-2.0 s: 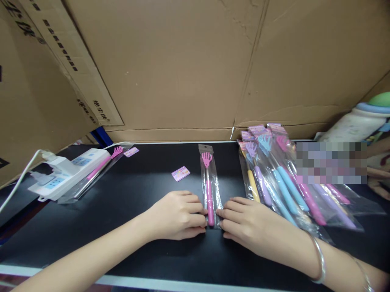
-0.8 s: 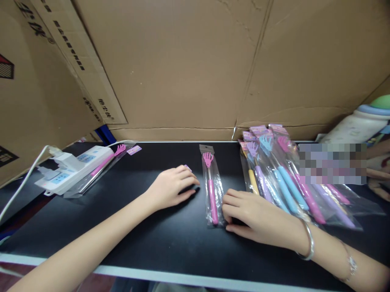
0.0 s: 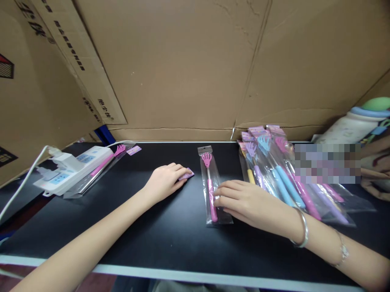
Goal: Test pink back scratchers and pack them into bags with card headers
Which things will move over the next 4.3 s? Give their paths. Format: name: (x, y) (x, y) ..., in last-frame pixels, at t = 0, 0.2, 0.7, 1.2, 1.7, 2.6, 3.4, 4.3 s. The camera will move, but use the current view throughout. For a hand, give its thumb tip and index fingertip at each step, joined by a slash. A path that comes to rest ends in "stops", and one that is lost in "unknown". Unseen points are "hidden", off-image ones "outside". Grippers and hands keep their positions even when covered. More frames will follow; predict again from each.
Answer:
pink back scratcher in clear bag: (210, 186) (212, 183) (214, 180) (223, 176) (218, 193) (221, 205) stops
small pink header card: (187, 174) (187, 174) (186, 174) (186, 174) (185, 175) (183, 171) (202, 157) (212, 147)
left hand: (187, 178)/(190, 175) (187, 178)/(191, 174) (188, 178)/(191, 176) (187, 177)/(187, 176) (185, 178)/(188, 173) (181, 175)/(188, 166) (199, 157)/(202, 157) (209, 147)/(211, 145)
right hand: (225, 206)/(218, 207) (215, 202)/(203, 202) (207, 213)/(206, 215) (207, 203)/(212, 209) (219, 219)/(220, 225) (225, 156)/(217, 148) (219, 151)/(218, 147) (214, 143)/(215, 143)

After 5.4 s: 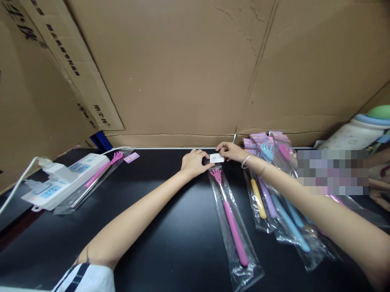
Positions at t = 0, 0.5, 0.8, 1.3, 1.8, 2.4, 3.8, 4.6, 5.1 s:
small pink header card: (216, 158) (214, 156) (213, 154) (211, 152) (212, 153) (210, 150) (213, 158) (211, 158) (210, 162)
left hand: (214, 165)/(209, 161) (213, 164)/(210, 162) (215, 163)/(212, 161) (214, 164)/(213, 160) (211, 161)/(210, 160) (211, 160)/(210, 161) (208, 154)/(205, 151) (205, 154)/(209, 154) (204, 154)/(209, 154)

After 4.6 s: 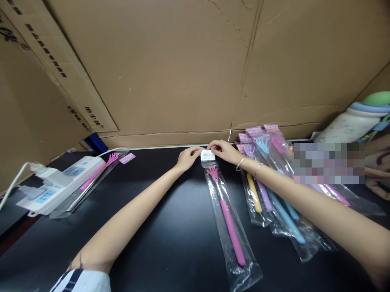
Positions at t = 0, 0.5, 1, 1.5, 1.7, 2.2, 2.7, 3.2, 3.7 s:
pink back scratcher in clear bag: (225, 211) (226, 215) (226, 215) (226, 216) (226, 216) (217, 218) (211, 213) stops
small pink header card: (207, 155) (206, 158) stops
right hand: (212, 151)/(207, 151) (211, 153)/(206, 153) (210, 154)/(205, 155) (210, 155)/(205, 157) (210, 157)/(206, 158) (209, 159)/(207, 158) (208, 155)/(208, 153) (208, 161)/(206, 157) (209, 158)/(207, 155)

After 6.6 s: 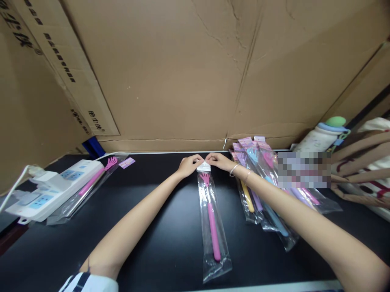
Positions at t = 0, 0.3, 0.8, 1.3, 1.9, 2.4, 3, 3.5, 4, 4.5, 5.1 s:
pink back scratcher in clear bag: (211, 213) (212, 216) (211, 215) (209, 218) (209, 225) (213, 223) (211, 222) (213, 220) (212, 220) (210, 210) (206, 192)
small pink header card: (204, 166) (204, 168) (206, 169) (201, 172) (201, 179) (201, 178) (202, 178) (206, 178) (206, 179) (204, 174) (198, 164)
left hand: (203, 161)/(203, 163) (203, 165)/(205, 163) (205, 168)/(205, 168) (196, 178)/(200, 176) outside/(210, 275) (211, 273)/(206, 280) (215, 259)/(213, 266) (212, 255)/(213, 256) (210, 276)/(215, 259) (214, 279)/(214, 241) (206, 246)/(210, 217)

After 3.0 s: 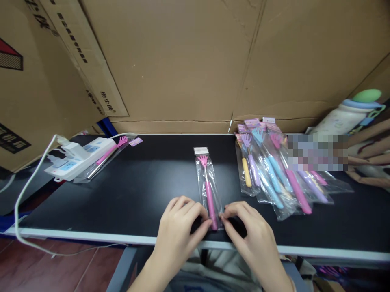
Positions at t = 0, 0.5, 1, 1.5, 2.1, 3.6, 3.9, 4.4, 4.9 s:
pink back scratcher in clear bag: (208, 191) (210, 190) (210, 189) (208, 181) (206, 167) (209, 163) (209, 163) (208, 161) (206, 158)
small pink header card: (201, 151) (205, 151) (205, 151) (204, 147) (200, 140) (204, 136) stops
left hand: (208, 219)/(205, 223) (206, 216)/(207, 217) (202, 230)/(209, 219) (206, 233)/(209, 206) (202, 210)/(208, 187) (199, 189)/(208, 185) (199, 189)/(207, 185) (199, 184)/(204, 181) (189, 173)/(192, 174)
right hand: (229, 218)/(225, 220) (225, 217)/(219, 219) (226, 228)/(217, 218) (229, 220)/(215, 204) (225, 204)/(214, 185) (312, 140)/(306, 144) (317, 129)/(306, 131) (206, 172)/(210, 173) (195, 169)/(203, 164)

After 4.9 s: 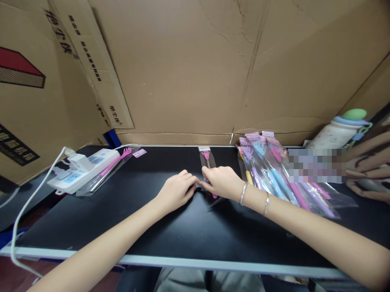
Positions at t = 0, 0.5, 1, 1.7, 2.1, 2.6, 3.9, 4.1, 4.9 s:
pink back scratcher in clear bag: (210, 170) (210, 170) (213, 175) stops
small pink header card: (204, 148) (204, 149) (203, 145) (213, 147) stops
left hand: (194, 186)/(197, 187) (187, 182)/(191, 184) (190, 181)/(196, 180) (203, 195)/(212, 187) (205, 191)/(209, 188) (206, 193)/(212, 186) (205, 195)/(217, 182) stops
right hand: (200, 182)/(207, 177) (211, 182)/(209, 177) (218, 177)/(213, 174) (220, 185)/(218, 181) (222, 191)/(217, 181) (222, 192)/(216, 178) stops

